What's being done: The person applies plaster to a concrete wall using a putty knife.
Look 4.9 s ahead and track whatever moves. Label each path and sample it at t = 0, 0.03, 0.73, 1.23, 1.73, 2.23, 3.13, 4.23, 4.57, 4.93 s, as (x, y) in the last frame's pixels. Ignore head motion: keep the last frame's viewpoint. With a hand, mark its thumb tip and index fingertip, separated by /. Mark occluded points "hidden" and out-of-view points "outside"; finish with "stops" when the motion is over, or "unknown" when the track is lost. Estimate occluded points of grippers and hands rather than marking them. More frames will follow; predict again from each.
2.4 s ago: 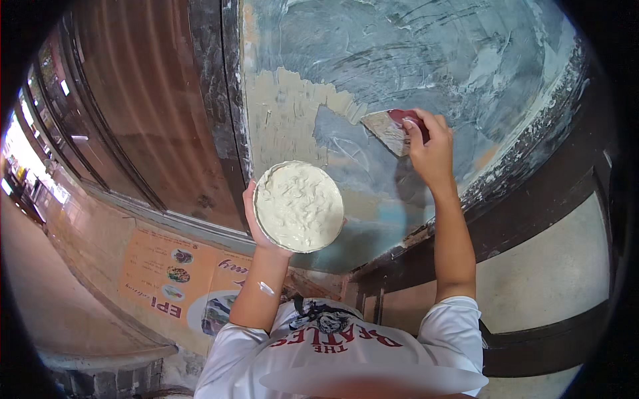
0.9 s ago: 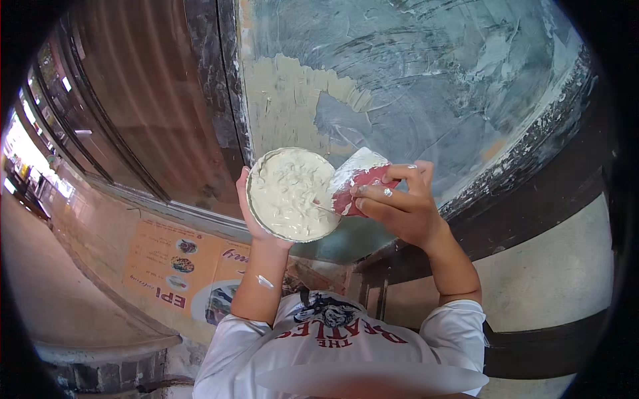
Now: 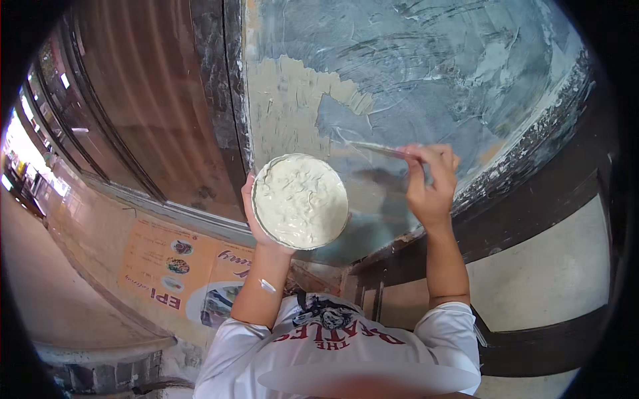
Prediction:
round tub of plaster: (300, 201) (299, 202) (290, 205) (290, 204) (286, 204) (288, 205) (298, 205) (302, 218) (309, 225) (308, 220)
red putty knife: (382, 150) (392, 145) (400, 123) (405, 110) (410, 109) (396, 121) (368, 167) (360, 196) (363, 198) (364, 191)
left hand: (245, 177)/(289, 157) (245, 178)/(289, 158) (238, 184)/(278, 165) (236, 184)/(275, 164) (233, 184)/(274, 164) (236, 184)/(278, 163) (247, 185)/(290, 164) (253, 197)/(292, 180) (261, 204)/(301, 187) (261, 202)/(299, 185)
right hand: (409, 159)/(406, 150) (414, 152)/(412, 143) (418, 114)/(420, 102) (420, 105)/(421, 93) (425, 103)/(426, 92) (416, 110)/(416, 99) (397, 175)/(385, 168) (368, 217)/(359, 213) (377, 216)/(368, 211) (378, 203)/(378, 195)

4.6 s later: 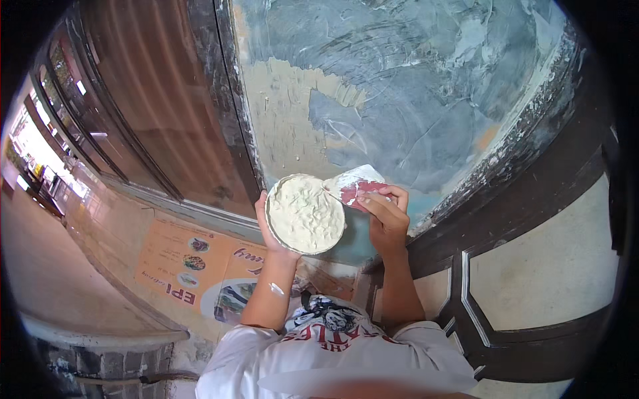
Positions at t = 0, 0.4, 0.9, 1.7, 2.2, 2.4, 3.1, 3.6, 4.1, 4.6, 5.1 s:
round tub of plaster: (305, 213) (305, 210) (295, 206) (292, 207) (288, 206) (287, 206) (285, 205) (285, 206) (306, 192) (325, 207) (333, 219)
red putty knife: (356, 187) (359, 181) (402, 128) (402, 103) (396, 114) (409, 98) (403, 103) (421, 94) (386, 169) (391, 171) (383, 170)
left hand: (260, 193)/(297, 177) (261, 192)/(297, 176) (253, 193)/(288, 175) (252, 195)/(284, 176) (247, 196)/(280, 175) (247, 195)/(279, 175) (244, 196)/(275, 175) (243, 194)/(276, 173) (250, 167)/(295, 146) (264, 177)/(311, 158) (271, 190)/(316, 170)
right hand: (371, 204)/(360, 199) (373, 192)/(372, 184) (417, 126)/(421, 120) (414, 97)/(417, 87) (410, 103)/(412, 93) (420, 90)/(422, 82) (416, 97)/(419, 87) (436, 93)/(438, 84) (393, 199)/(390, 190) (400, 204)/(396, 194) (395, 206)/(393, 197)

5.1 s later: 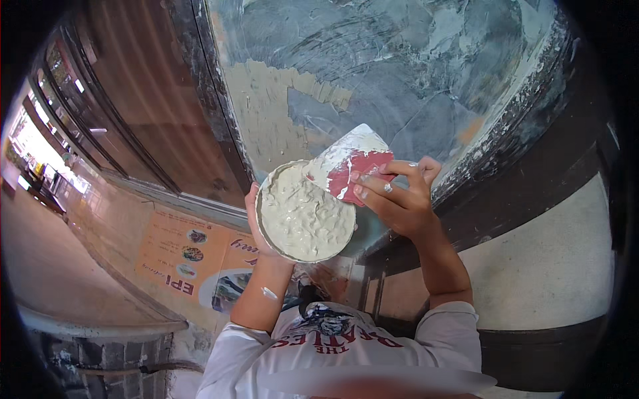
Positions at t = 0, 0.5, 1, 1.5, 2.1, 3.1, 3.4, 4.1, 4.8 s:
round tub of plaster: (306, 211) (302, 210) (304, 206) (294, 208) (281, 207) (282, 204) (280, 206) (277, 213) (277, 213)
red putty knife: (351, 165) (349, 175) (353, 170) (387, 119) (380, 98) (374, 105) (375, 108) (382, 98) (386, 91)
left hand: (248, 185)/(289, 165) (249, 184)/(291, 165) (253, 182)/(294, 164) (245, 189)/(283, 169) (233, 193)/(270, 169) (234, 191)/(270, 169) unknown
right hand: (365, 199)/(361, 191) (362, 215)/(358, 207) (365, 209)/(361, 201) (405, 120)/(404, 109) (392, 91)/(391, 78) (388, 98)/(385, 86) (392, 96)/(391, 85) (394, 89)/(394, 78) (398, 82)/(398, 71)

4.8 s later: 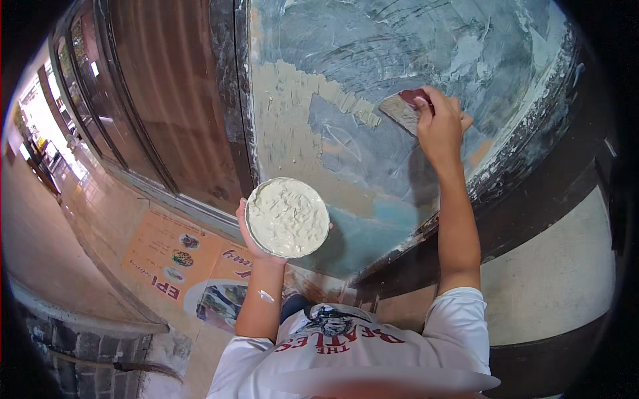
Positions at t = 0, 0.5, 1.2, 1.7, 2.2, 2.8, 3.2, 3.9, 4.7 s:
round tub of plaster: (287, 217) (286, 218) (286, 218) (290, 217) (295, 217) (315, 222) (314, 219) (315, 210) (313, 213)
red putty knife: (406, 109) (402, 121) (399, 114) (391, 122) (401, 117) (368, 187) (378, 168) (381, 171) (405, 140)
right hand: (418, 102)/(419, 91) (415, 111)/(415, 100) (412, 108)/(411, 96) (405, 113)/(404, 103) (412, 110)/(411, 101) (370, 163)/(363, 161) (403, 172)/(400, 162) (390, 204)/(388, 198) (419, 143)/(421, 134)

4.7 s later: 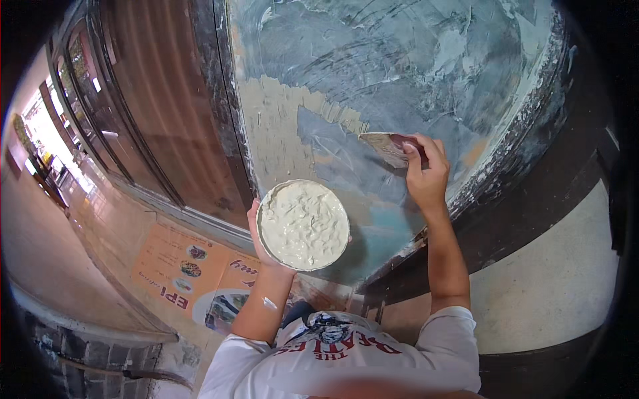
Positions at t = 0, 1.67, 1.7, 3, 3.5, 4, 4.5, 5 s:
round tub of plaster: (303, 225) (288, 226) (288, 226) (308, 223) (303, 218) (308, 200) (295, 200) (285, 201)
red putty knife: (392, 147) (387, 132) (390, 128) (373, 188) (364, 183) (355, 162) (405, 132) (408, 132)
left hand: (255, 201)/(297, 183) (240, 205)/(280, 187) (240, 206)/(280, 187) (250, 193)/(296, 174) (250, 189)/(294, 171) (257, 169)/(302, 153) (250, 173)/(289, 159) (243, 177)/(282, 163)
right hand: (407, 149)/(408, 139) (400, 125)/(404, 115) (403, 122)/(407, 111) (380, 221)/(377, 214) (372, 211)/(367, 203) (367, 187)/(363, 178) (420, 123)/(423, 112) (423, 122)/(426, 111)

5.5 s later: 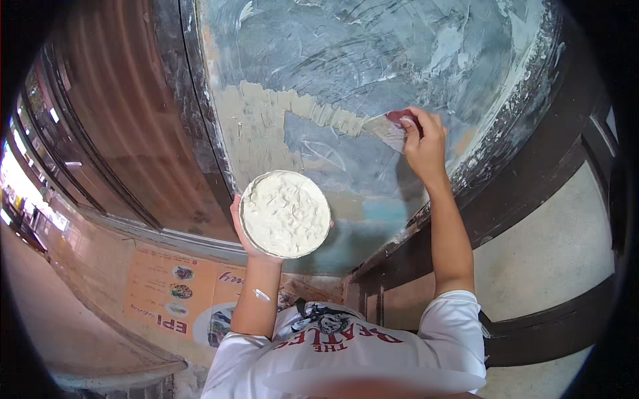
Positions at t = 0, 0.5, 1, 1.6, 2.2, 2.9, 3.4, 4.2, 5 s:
round tub of plaster: (285, 213) (280, 215) (279, 217) (294, 210) (310, 211) (312, 208) (308, 205) (298, 207) (292, 207)
red putty knife: (391, 128) (398, 119) (396, 131) (366, 177) (384, 178) (381, 170) (390, 142) (393, 126) (403, 125)
left hand: (234, 196)/(275, 175) (231, 198)/(269, 176) (230, 199)/(271, 177) (234, 183)/(282, 160) (249, 181)/(297, 161) (257, 181)/(303, 160) (255, 182)/(298, 163) (247, 185)/(289, 165) (242, 187)/(283, 166)
right hand: (407, 121)/(408, 109) (412, 113)/(413, 102) (413, 121)/(414, 110) (384, 208)/(376, 202) (390, 209)/(386, 202) (393, 197)/(386, 191) (406, 140)/(404, 130) (405, 121)/(405, 111) (415, 119)/(416, 108)

